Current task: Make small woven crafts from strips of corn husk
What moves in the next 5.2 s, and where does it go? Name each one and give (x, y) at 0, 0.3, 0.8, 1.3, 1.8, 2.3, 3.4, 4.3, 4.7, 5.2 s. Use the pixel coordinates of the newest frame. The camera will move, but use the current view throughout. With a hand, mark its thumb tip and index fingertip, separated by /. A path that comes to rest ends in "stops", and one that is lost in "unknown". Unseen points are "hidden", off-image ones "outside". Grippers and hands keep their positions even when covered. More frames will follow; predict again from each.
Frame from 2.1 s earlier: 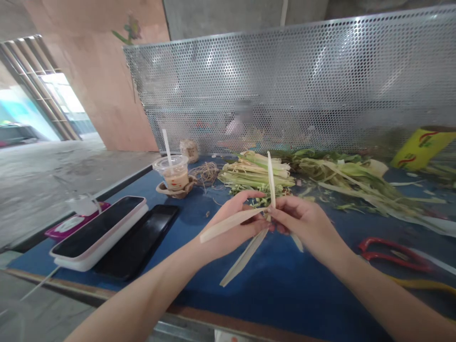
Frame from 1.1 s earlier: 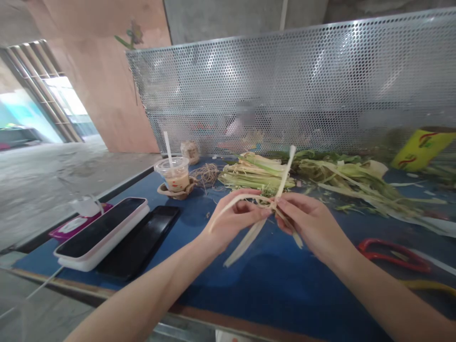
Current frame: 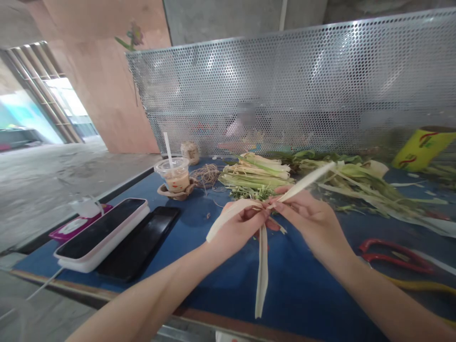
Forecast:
woven corn husk piece with four loose strips: (264, 209) (270, 215) (261, 211) (257, 207) (246, 199) (251, 201) (273, 224) (270, 217) stops
left hand: (275, 210)/(276, 215) (283, 220)/(281, 225) (271, 213)/(272, 216) (265, 204)/(266, 212) (249, 194)/(253, 202) (254, 199)/(257, 205) (282, 223)/(284, 232) (271, 208)/(278, 200) (270, 207)/(283, 212) (280, 224)/(283, 216)
right hand: (276, 204)/(271, 203) (277, 204)/(275, 207) (270, 216)/(269, 210) (278, 214)/(280, 223) (313, 177)/(270, 191) (312, 175)/(268, 194) (279, 203)/(280, 211) (267, 214)/(267, 222) (266, 221)/(267, 225) (270, 211)/(273, 218)

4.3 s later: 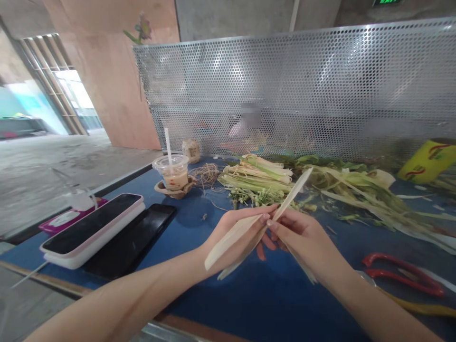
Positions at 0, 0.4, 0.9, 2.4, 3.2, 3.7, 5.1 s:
woven corn husk piece with four loose strips: (269, 224) (269, 226) (270, 223) (264, 216) (257, 212) (266, 221) (270, 231)
left hand: (270, 215)/(279, 206) (269, 213)/(283, 219) (280, 232)/(283, 223) (271, 215)/(267, 211) (263, 211)/(261, 210) (273, 228)/(270, 222) (289, 248)/(284, 255)
right hand: (266, 221)/(266, 229) (264, 228)/(265, 232) (270, 217)/(272, 224) (282, 208)/(279, 210) (284, 217)/(279, 206) (275, 224)/(275, 229) (278, 228)/(278, 236)

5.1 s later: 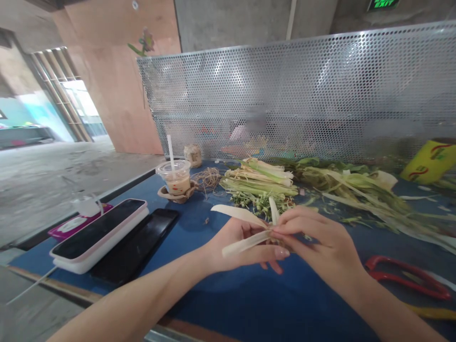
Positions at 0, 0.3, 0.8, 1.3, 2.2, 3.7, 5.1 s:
woven corn husk piece with four loose strips: (271, 234) (278, 238) (272, 247) (272, 242) (271, 239) (263, 218) (254, 200)
left hand: (290, 250)/(286, 258) (287, 236)/(289, 263) (287, 251)/(286, 271) (282, 233)/(285, 261) (276, 229)/(257, 249) (263, 209)/(262, 229) (257, 201)/(258, 211)
right hand: (279, 231)/(279, 239) (294, 231)/(281, 241) (259, 229)/(254, 235) (287, 246)/(268, 239) (288, 250)/(275, 250) (285, 232)/(289, 235) (292, 236)/(306, 255)

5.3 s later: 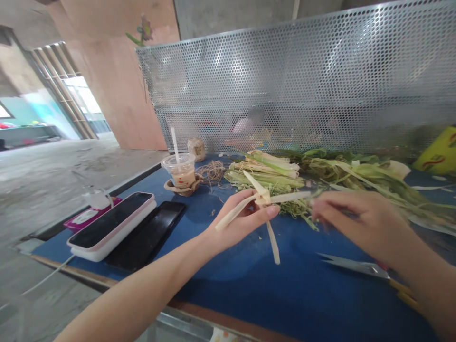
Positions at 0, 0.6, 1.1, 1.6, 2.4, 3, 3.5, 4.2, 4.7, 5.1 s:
woven corn husk piece with four loose strips: (263, 199) (290, 233) (275, 219) (281, 208) (294, 207) (296, 210) (293, 206) (280, 207) (268, 211) (266, 212)
left hand: (278, 207)/(269, 207) (296, 230)/(283, 250) (280, 206)/(269, 229) unknown
right hand: (306, 213)/(316, 228) (286, 209)/(290, 212) (290, 235)/(283, 229) (294, 223)/(279, 221) (288, 207)/(288, 209) (287, 220)/(285, 215) (287, 215)/(285, 206) (282, 218)/(276, 201) (288, 222)/(284, 213) (298, 217)/(295, 225)

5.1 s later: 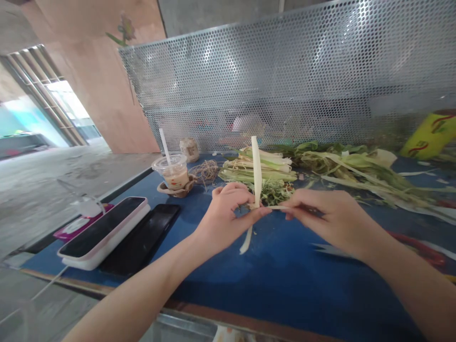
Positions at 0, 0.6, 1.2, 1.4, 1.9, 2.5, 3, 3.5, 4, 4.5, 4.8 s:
woven corn husk piece with four loose strips: (256, 207) (279, 230) (280, 218) (274, 215) (275, 215) (271, 221) (280, 206) (283, 201) (276, 200) (270, 206) (270, 208)
left hand: (268, 211)/(260, 213) (287, 230)/(278, 249) (273, 223)/(278, 217) (267, 218)/(267, 215) (266, 222)/(253, 201) (266, 201)/(261, 216) (291, 238)/(271, 230) (281, 226)/(276, 241) (272, 210)/(262, 200) (265, 205)/(269, 205) (277, 214)/(275, 207)
right hand: (287, 210)/(285, 218) (276, 204)/(279, 214) (295, 186)/(289, 192) (275, 211)/(266, 201) (271, 217)/(273, 222) (267, 220)/(277, 234) (273, 205)/(275, 206) (279, 199)/(276, 200) (279, 197)/(269, 198) (271, 207)/(268, 209) (276, 201)/(267, 205)

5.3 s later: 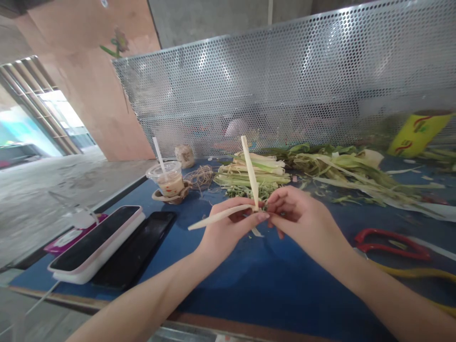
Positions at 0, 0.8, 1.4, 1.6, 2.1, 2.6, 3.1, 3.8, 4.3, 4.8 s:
woven corn husk piece with four loose strips: (256, 210) (270, 226) (259, 214) (263, 218) (268, 215) (266, 219) (267, 211) (270, 206) (266, 214) (254, 210)
left hand: (266, 213)/(263, 207) (278, 225)/(277, 230) (261, 210)/(263, 209) (262, 209)/(250, 187) (259, 205)/(240, 175) (255, 202)/(237, 175) (269, 229)/(243, 180) (264, 225)/(256, 191) (269, 213)/(276, 218) (258, 208)/(258, 208)
right hand: (264, 213)/(270, 208) (267, 208)/(270, 211) (268, 206)/(264, 206) (257, 220)/(258, 214) (261, 216)/(263, 220) (261, 221)/(273, 230) (265, 207)/(267, 223) (263, 209)/(270, 203) (264, 217)/(274, 217) (263, 231)/(252, 232)

